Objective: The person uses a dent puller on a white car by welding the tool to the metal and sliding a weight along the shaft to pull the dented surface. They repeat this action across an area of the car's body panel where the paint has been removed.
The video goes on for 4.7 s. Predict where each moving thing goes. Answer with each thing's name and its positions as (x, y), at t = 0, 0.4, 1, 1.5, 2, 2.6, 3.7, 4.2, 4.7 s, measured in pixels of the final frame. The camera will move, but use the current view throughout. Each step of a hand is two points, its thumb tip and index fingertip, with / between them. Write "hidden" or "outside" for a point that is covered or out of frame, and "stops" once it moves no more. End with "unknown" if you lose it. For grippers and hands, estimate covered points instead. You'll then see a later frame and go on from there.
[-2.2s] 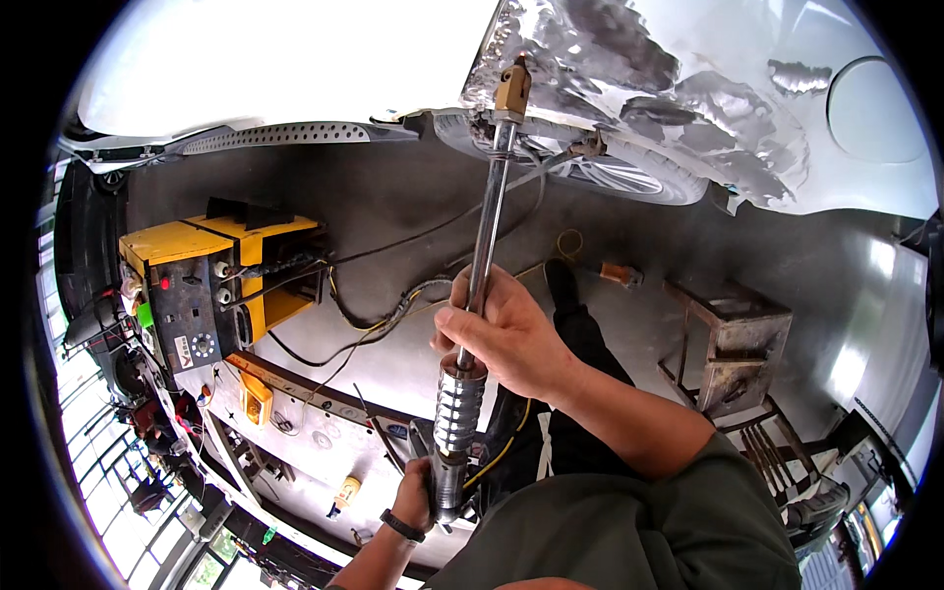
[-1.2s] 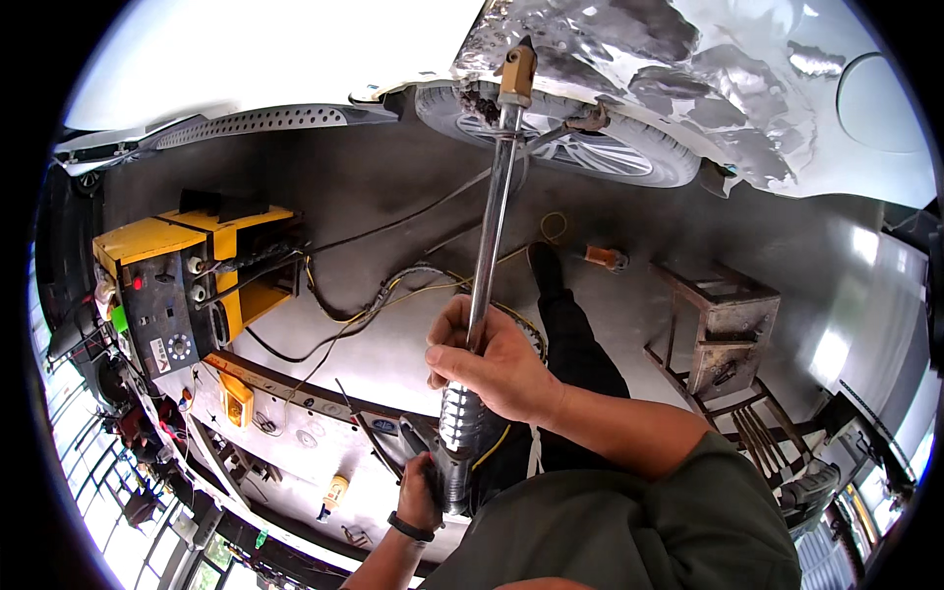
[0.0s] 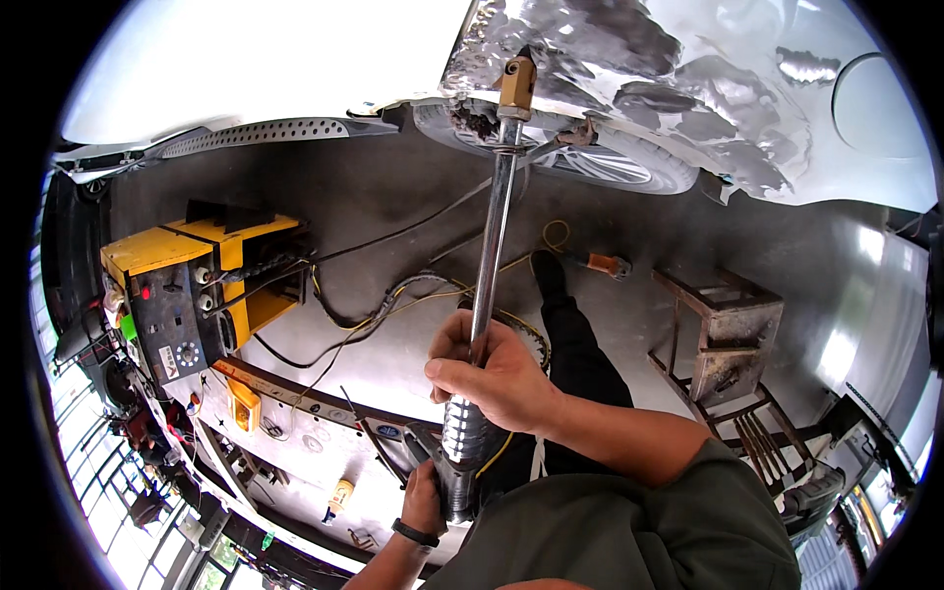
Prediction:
slide hammer dent puller: (485, 295) (480, 298) (494, 334) (505, 298) (490, 299) (503, 319) (488, 313) (494, 309) (471, 319)
left hand: (424, 460)/(450, 457) (426, 462)/(455, 458) (423, 467)/(446, 466) (434, 455)/(457, 451) (437, 447)/(468, 446) (429, 455)/(455, 453) (430, 449)/(460, 446) (432, 461)/(457, 453) (396, 470)/(382, 455)
right hand: (431, 371)/(438, 362) (426, 360)/(430, 354) (433, 399)/(436, 394) (447, 360)/(452, 357) (451, 266)/(446, 264) (447, 371)/(450, 371) (447, 346)/(443, 343) (455, 335)/(452, 330) (446, 282)/(443, 268)

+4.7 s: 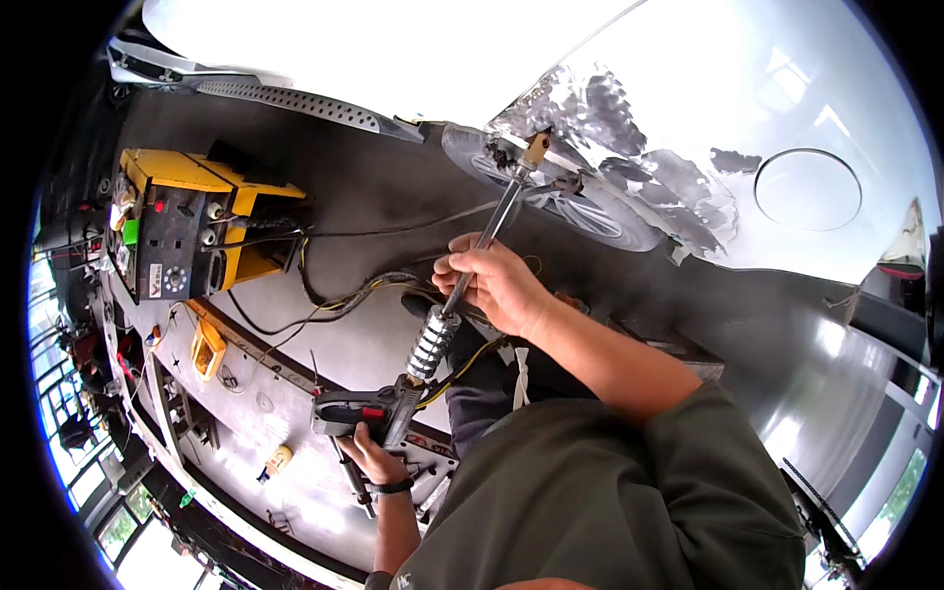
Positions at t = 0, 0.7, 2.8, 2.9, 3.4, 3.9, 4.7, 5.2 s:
slide hammer dent puller: (456, 299) (471, 299) (472, 297) (469, 296) (466, 304) (474, 295) (474, 300) (488, 322)
left hand: (354, 424)/(341, 411) (403, 401)/(423, 407) (415, 399)/(429, 411) (420, 407)/(432, 422) (399, 407)/(415, 410) (403, 404)/(419, 407) (394, 405)/(410, 406) (398, 417)/(413, 421)
right hand: (456, 257)/(453, 249) (459, 272)/(467, 262) (464, 269)/(474, 257) (462, 273)/(472, 259) (457, 282)/(468, 269) (462, 269)/(475, 260) (475, 213)/(473, 225) (451, 325)/(455, 325)

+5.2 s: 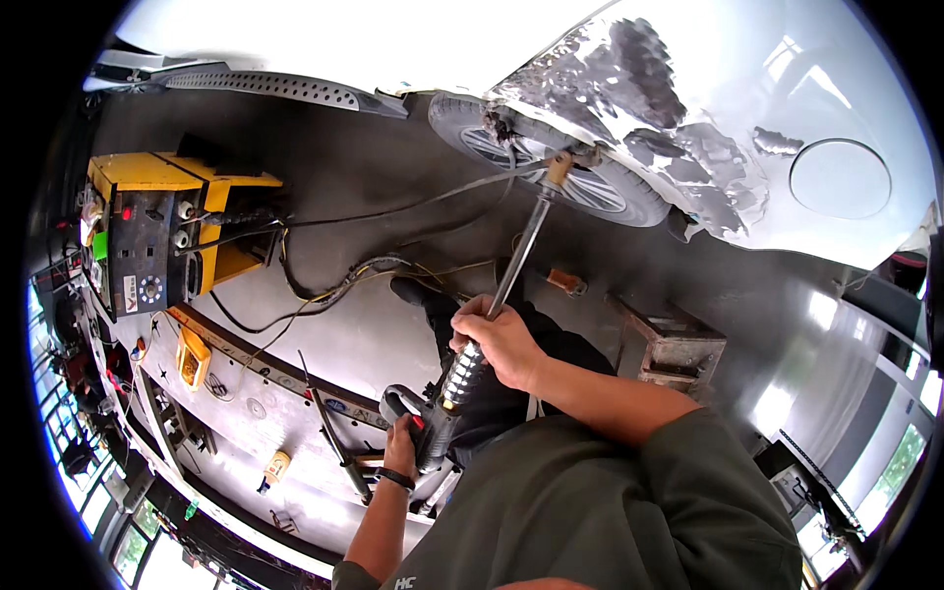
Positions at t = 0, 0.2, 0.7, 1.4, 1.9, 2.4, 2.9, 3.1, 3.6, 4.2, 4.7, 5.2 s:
slide hammer dent puller: (494, 310) (482, 289) (482, 282) (477, 285) (446, 275) (479, 280) (479, 274) (479, 280) (472, 273) (481, 272) stops
left hand: (401, 416)/(417, 419) (402, 409)/(420, 407) (403, 409)/(418, 408) (394, 404)/(412, 405) (335, 408)/(345, 399) (421, 391)/(437, 406) (389, 407)/(398, 402) (423, 400)/(440, 407) (391, 397)/(402, 398) (418, 396)/(440, 399) (417, 395)/(440, 398) (407, 393)/(428, 395)
right hand: (457, 319)/(461, 318) (446, 303)/(451, 303) (444, 299)/(448, 300) (481, 214)/(472, 222) (462, 240)/(457, 224) (469, 263)/(480, 249) (470, 260)/(477, 245) (470, 278)/(480, 255) (465, 271)/(471, 257) (470, 270)/(481, 254) (448, 288)/(456, 289) (449, 293)/(453, 286)

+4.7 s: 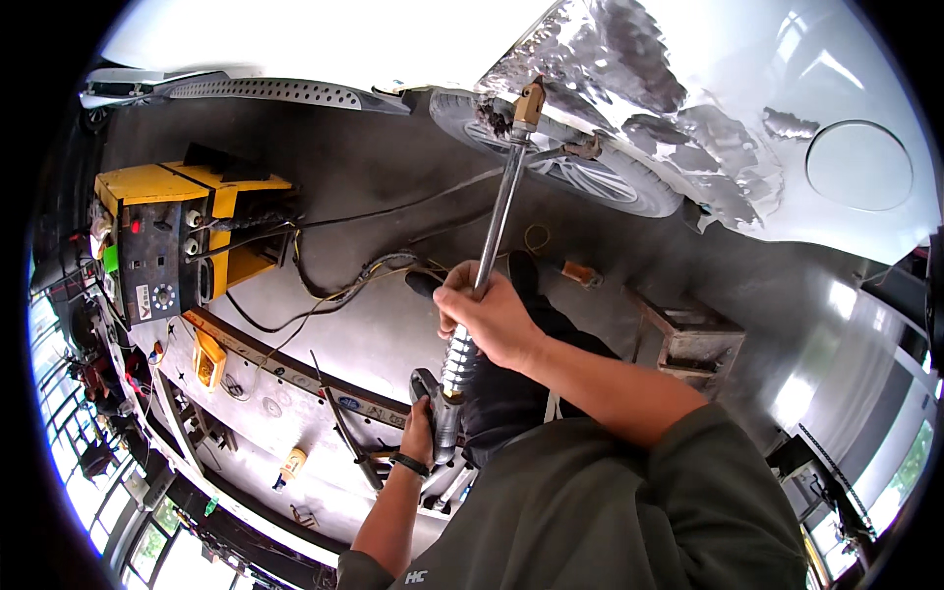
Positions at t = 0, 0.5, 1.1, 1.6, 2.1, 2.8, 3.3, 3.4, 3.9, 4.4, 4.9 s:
slide hammer dent puller: (482, 277) (482, 277) (464, 275) (481, 270) (478, 272) (489, 305) (485, 284) (483, 274) (484, 271) (478, 273) (474, 278)
left hand: (423, 397)/(447, 399) (415, 394)/(436, 395) (422, 388)/(440, 401) (426, 387)/(444, 391) (421, 389)/(448, 393) (414, 402)/(436, 405) (418, 405)/(438, 404) (419, 406)/(440, 405) (419, 407)/(440, 406) (409, 411)/(429, 409) (390, 422)/(414, 418)
right hand: (439, 294)/(448, 294) (443, 298)/(448, 290) (450, 265)/(461, 242) (459, 253)/(469, 240) (443, 281)/(450, 276) (457, 312)/(464, 304) (445, 313)/(450, 310) (440, 312)/(446, 309) (440, 311)/(447, 310) (454, 210)/(449, 224) (430, 302)/(424, 299)

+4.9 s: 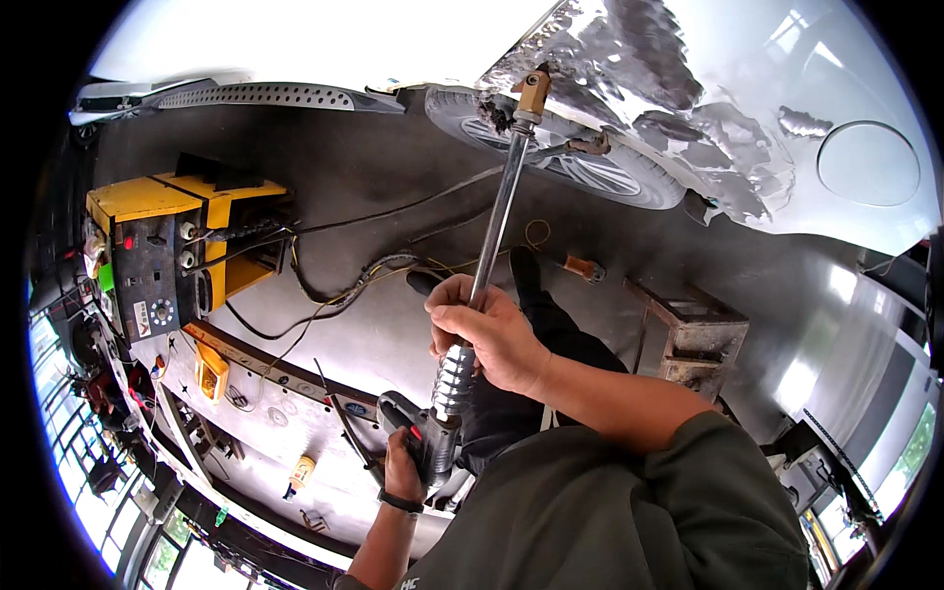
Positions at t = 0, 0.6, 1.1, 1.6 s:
slide hammer dent puller: (482, 280) (465, 269) (506, 284) (505, 280)
left hand: (401, 430)/(425, 424) (378, 412)/(392, 405) (449, 411)/(470, 411) (449, 413)/(469, 413)
right hand: (441, 310)/(435, 307) (450, 269)/(457, 240) (482, 289)/(491, 270) (482, 284)/(492, 272)

